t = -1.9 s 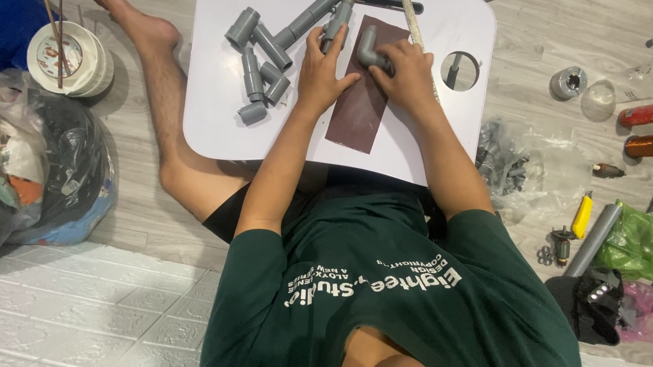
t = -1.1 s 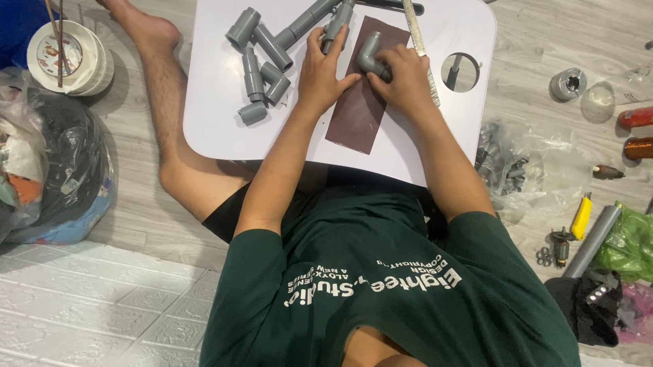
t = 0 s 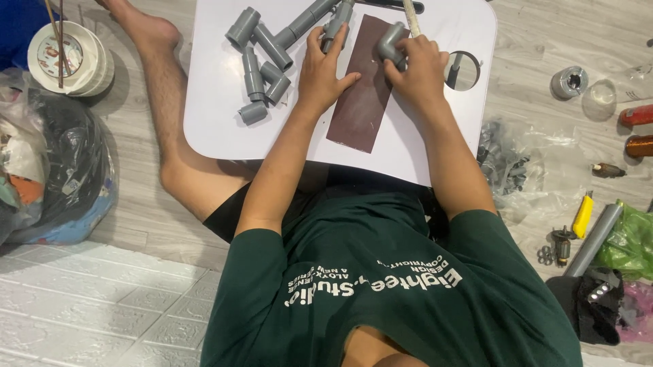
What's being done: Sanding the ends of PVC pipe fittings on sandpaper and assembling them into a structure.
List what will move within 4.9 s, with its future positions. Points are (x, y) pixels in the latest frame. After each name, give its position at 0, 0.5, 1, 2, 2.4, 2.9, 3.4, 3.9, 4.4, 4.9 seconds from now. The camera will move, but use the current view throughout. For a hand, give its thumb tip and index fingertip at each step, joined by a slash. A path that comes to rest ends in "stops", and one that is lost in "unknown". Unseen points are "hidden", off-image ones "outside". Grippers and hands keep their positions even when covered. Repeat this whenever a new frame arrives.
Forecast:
gray PVC elbow fitting: (389, 46) (389, 49) (380, 57) (366, 57) (367, 60) (366, 57) (379, 46) (383, 47) (380, 54) (370, 54)
right hand: (388, 64)/(395, 49) (384, 67)/(392, 56) (377, 74)/(387, 61) (371, 73)/(376, 56) (371, 77)/(377, 60) (370, 74)/(377, 57) (382, 65)/(387, 49) (386, 66)/(390, 48) (380, 71)/(385, 55) (376, 72)/(377, 54)

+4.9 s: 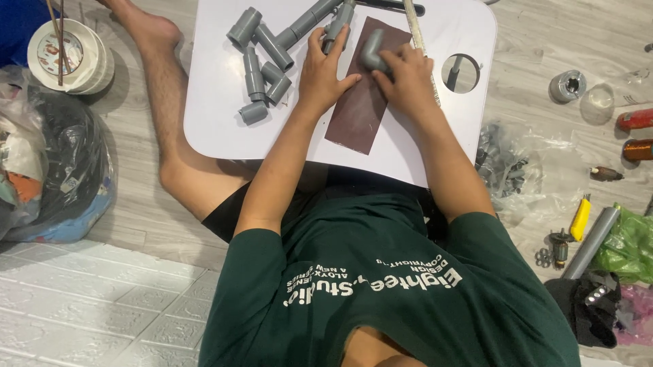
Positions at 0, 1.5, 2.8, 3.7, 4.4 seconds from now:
gray PVC elbow fitting: (371, 54) (382, 42) (388, 42) (384, 48) (383, 44)
right hand: (377, 72)/(379, 55) (382, 62)/(389, 48) stops

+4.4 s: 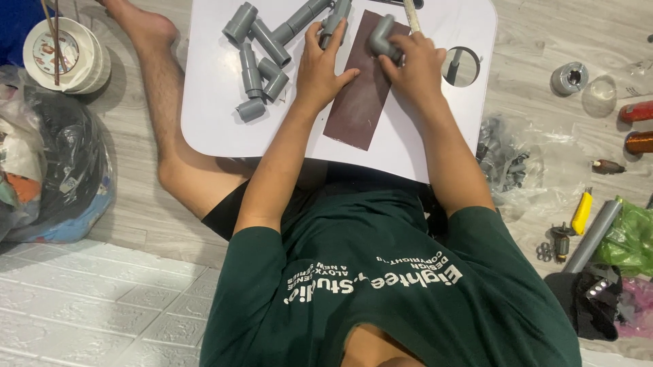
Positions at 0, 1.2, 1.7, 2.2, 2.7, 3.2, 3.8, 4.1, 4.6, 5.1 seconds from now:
gray PVC elbow fitting: (382, 40) (379, 48) (385, 45) (377, 44) (368, 43) (375, 59) (351, 119) (347, 136) (342, 125) (354, 120)
right hand: (382, 60)/(387, 44) (380, 68)/(390, 55) (387, 60)/(394, 46) (383, 61)/(386, 44) (374, 60)/(379, 42) (378, 77)/(387, 67) (371, 132)/(358, 113) (369, 145)/(354, 128) (360, 138)/(351, 121) (371, 134)/(363, 116)

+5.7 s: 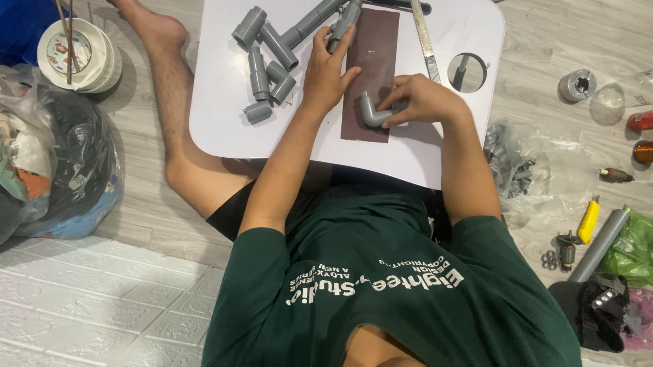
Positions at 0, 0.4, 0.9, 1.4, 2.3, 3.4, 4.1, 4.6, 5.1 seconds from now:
gray PVC elbow fitting: (372, 114) (376, 128) (369, 125) (362, 104) (373, 89) (366, 98) (362, 131) (366, 125) (364, 123)
right hand: (389, 130)/(381, 112) (396, 137)/(386, 122) (391, 135)/(380, 120) (379, 121)/(373, 103) (383, 108)/(382, 88) (381, 117)/(375, 97) (387, 139)/(373, 124) (387, 134)/(375, 117) (384, 134)/(374, 116)

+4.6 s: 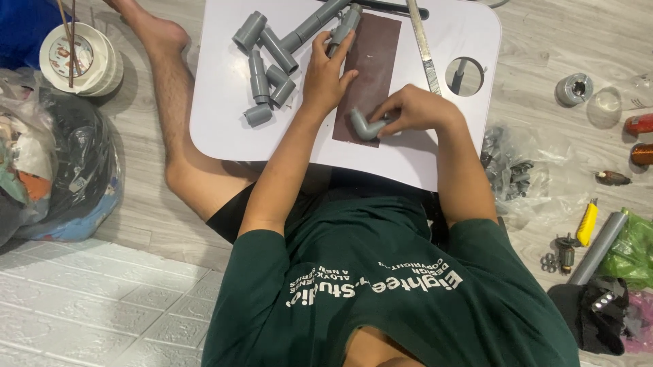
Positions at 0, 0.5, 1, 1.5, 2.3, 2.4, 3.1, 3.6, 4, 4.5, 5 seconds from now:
gray PVC elbow fitting: (365, 127) (363, 126) (367, 117) (367, 115) (361, 132) (369, 114) (360, 138) (360, 142) stops
right hand: (386, 136)/(374, 119) (384, 136)/(373, 118) (387, 130)/(377, 113) (386, 130)/(377, 113) (383, 139)/(370, 123) (387, 129)/(377, 112) (381, 146)/(369, 131) stops

